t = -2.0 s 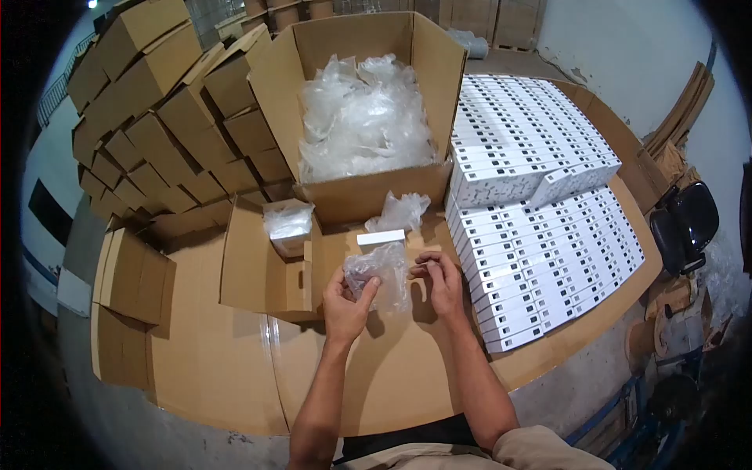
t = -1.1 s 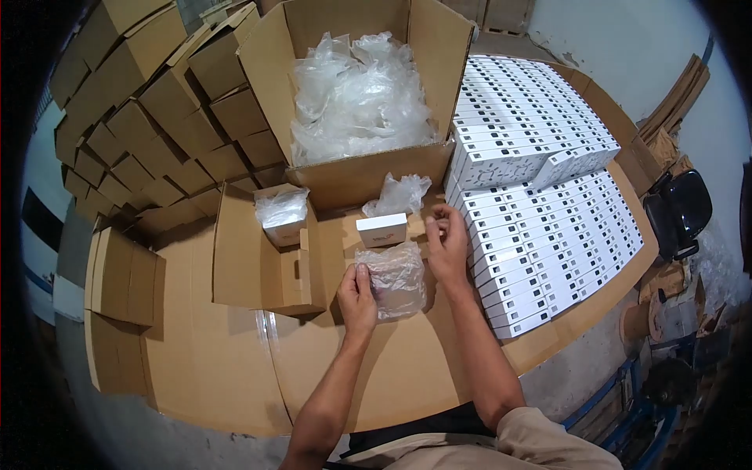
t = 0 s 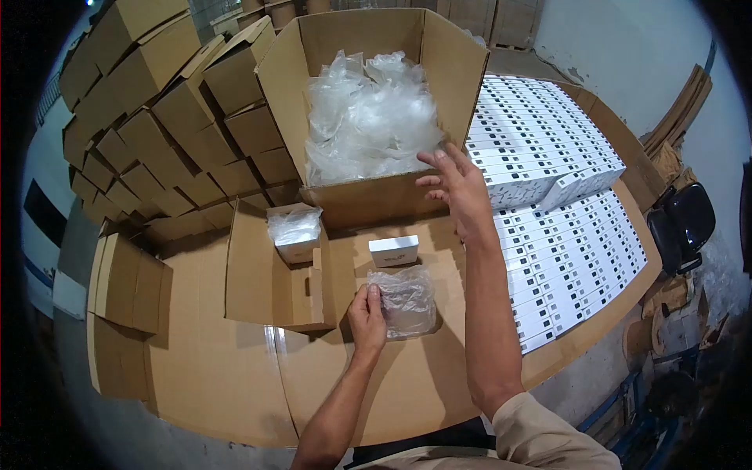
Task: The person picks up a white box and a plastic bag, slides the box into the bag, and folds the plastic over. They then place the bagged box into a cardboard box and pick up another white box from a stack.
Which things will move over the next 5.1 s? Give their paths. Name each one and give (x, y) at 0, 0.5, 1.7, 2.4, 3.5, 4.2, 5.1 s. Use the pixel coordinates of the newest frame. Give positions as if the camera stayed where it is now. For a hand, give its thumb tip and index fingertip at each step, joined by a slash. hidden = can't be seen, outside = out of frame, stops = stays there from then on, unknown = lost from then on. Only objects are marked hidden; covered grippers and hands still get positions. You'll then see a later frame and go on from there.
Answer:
clear plastic bag: (403, 302) (400, 298) (409, 290) (393, 287) (402, 304) (406, 308) (403, 299)
left hand: (372, 286)/(381, 297) (371, 284)/(380, 290) (385, 298)/(388, 289) (376, 285)/(379, 299) (364, 282)/(365, 278) (390, 288)/(380, 283) (406, 298)/(393, 284)
right hand: (434, 154)/(447, 145) (440, 244)/(435, 238) (443, 259)/(433, 272) (433, 268)/(425, 265) (434, 264)/(431, 279) (425, 271)/(429, 283) (425, 277)/(436, 255)

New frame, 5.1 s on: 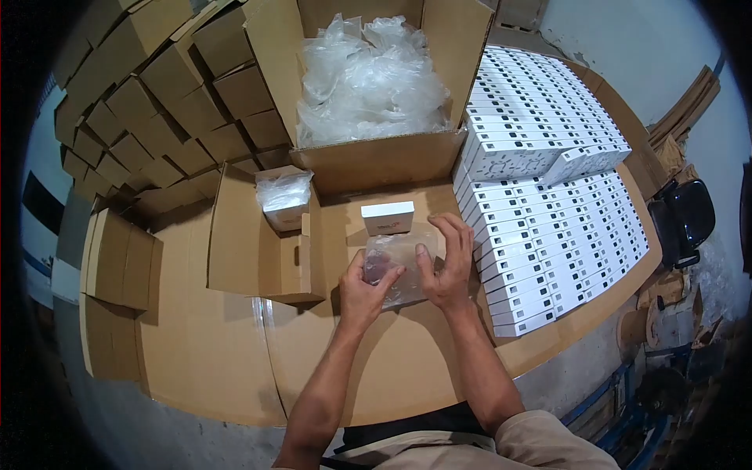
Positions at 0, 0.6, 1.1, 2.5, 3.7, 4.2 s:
small white box with logo: (388, 217) (388, 217) (388, 217) (395, 203) (402, 223) (392, 230)
right hand: (420, 246)/(432, 222) (408, 266)/(411, 255) (390, 269)/(385, 255) (413, 216)/(422, 195) (429, 211)/(435, 201) (415, 215)/(421, 206)

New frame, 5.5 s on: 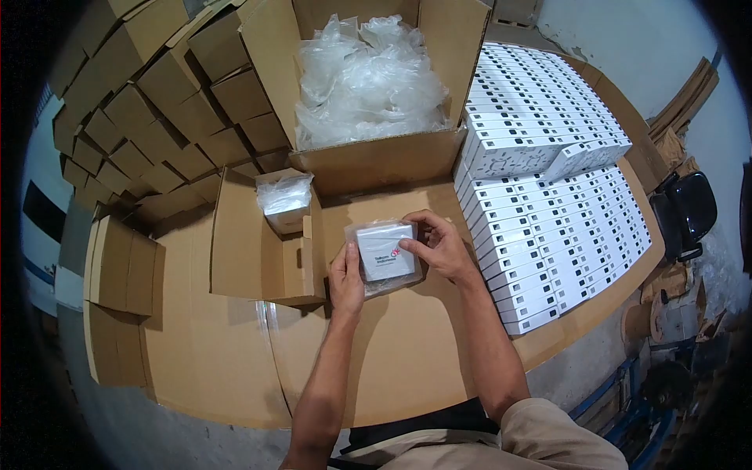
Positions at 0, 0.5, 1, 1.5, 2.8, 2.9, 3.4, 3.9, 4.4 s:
left hand: (348, 243)/(365, 242) (352, 244)/(365, 233) (349, 242)/(366, 230) (376, 251)/(371, 239) (366, 240)/(358, 241) (366, 240)/(357, 239) (366, 239)/(356, 236) (389, 259)/(393, 245) (378, 252)/(373, 235)
right hand: (400, 245)/(402, 223) (405, 241)/(406, 234) (413, 227)/(410, 207) (401, 251)/(398, 235) (403, 256)/(394, 242) (401, 254)/(393, 239) (400, 254)/(398, 237) stops

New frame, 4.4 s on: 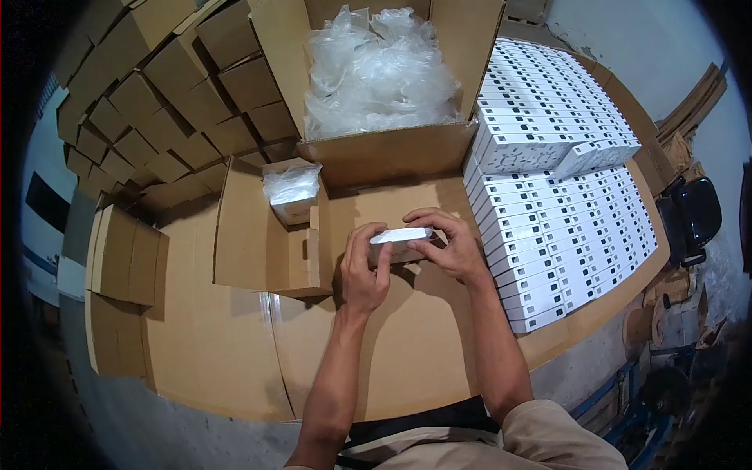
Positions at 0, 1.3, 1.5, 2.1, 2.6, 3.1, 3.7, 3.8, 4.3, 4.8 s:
clear plastic bag: (399, 241) (300, 180) (285, 182) (275, 199) (279, 204) (286, 209) (293, 209) stops
small white box with logo: (401, 244) (313, 181) (296, 183) (279, 202) (283, 209) (288, 216) stops
left hand: (386, 245)/(381, 228) (389, 360)/(370, 322) (388, 362)/(370, 325) (387, 361)/(370, 324) (387, 362)/(370, 326) (385, 360)/(370, 325) (393, 308)/(376, 278) (393, 297)/(377, 267) (391, 254)/(383, 227) (391, 253)/(384, 225)
right hand: (411, 246)/(409, 227) (349, 191)/(349, 171) (325, 192)/(323, 175) (306, 202)/(295, 189) (305, 207)/(296, 195) (304, 215)/(305, 206) (366, 226)/(362, 179) (417, 225)/(420, 175) (591, 185)/(594, 151) (586, 171)/(588, 146)

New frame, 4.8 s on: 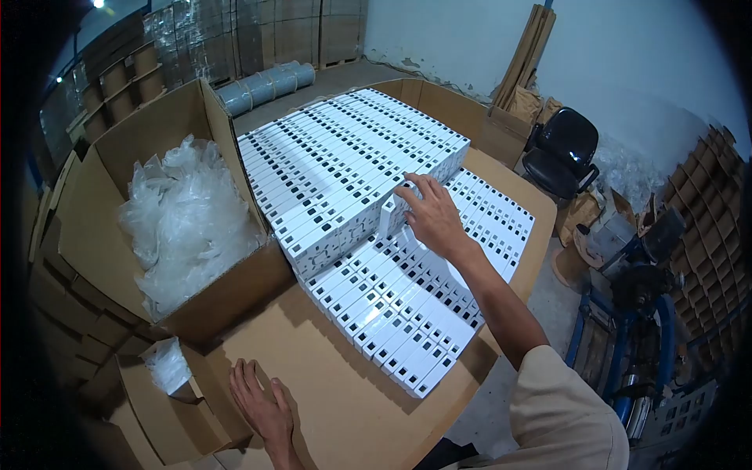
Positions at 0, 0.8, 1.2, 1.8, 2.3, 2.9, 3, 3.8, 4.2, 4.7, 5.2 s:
small white box with logo: (397, 211) (410, 230) (359, 275) (261, 345) (250, 359) (249, 351) (252, 351) (255, 358) stops
left hand: (271, 385)/(251, 365) (271, 385)/(251, 366) (272, 382)/(251, 363) (254, 380)/(237, 366) (225, 377)/(230, 362) (245, 374)/(231, 362) (247, 374)/(233, 363) (248, 378)/(236, 367) (240, 378)/(222, 367) (203, 288)/(197, 280) (182, 216)/(181, 214)
right hand: (409, 215)/(397, 192) (425, 236)/(422, 218) (374, 281)/(371, 262) (272, 350)/(265, 333) (271, 370)/(259, 354) (276, 358)/(268, 330) (277, 357)/(268, 328) (281, 358)/(268, 332) (291, 354)/(273, 315) (291, 348)/(279, 315) (291, 349)/(280, 318)

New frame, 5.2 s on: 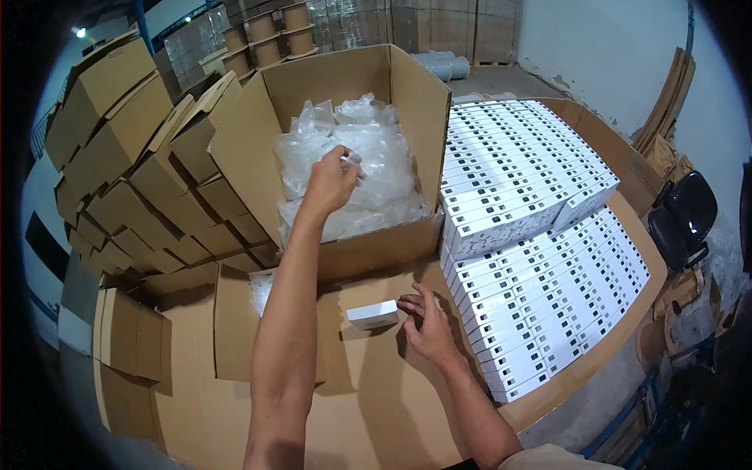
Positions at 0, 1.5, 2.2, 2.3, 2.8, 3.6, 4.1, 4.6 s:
clear plastic bag: (355, 166) (386, 328) (373, 341) (375, 346) (394, 352) (391, 363) (391, 356) (381, 354)
left hand: (355, 164)/(352, 161) (369, 344)/(354, 317) (336, 337)/(347, 337) (339, 338)/(348, 338) (373, 344)/(368, 333) (367, 342)/(372, 352) (368, 346)/(369, 353) (357, 341)/(356, 341)
right hand: (412, 318)/(414, 287) (437, 332)/(417, 329) (392, 357)/(401, 359) (393, 353)/(399, 354) (429, 324)/(420, 331) (416, 335)/(417, 335) (422, 329)/(421, 331) (410, 334)/(411, 335)

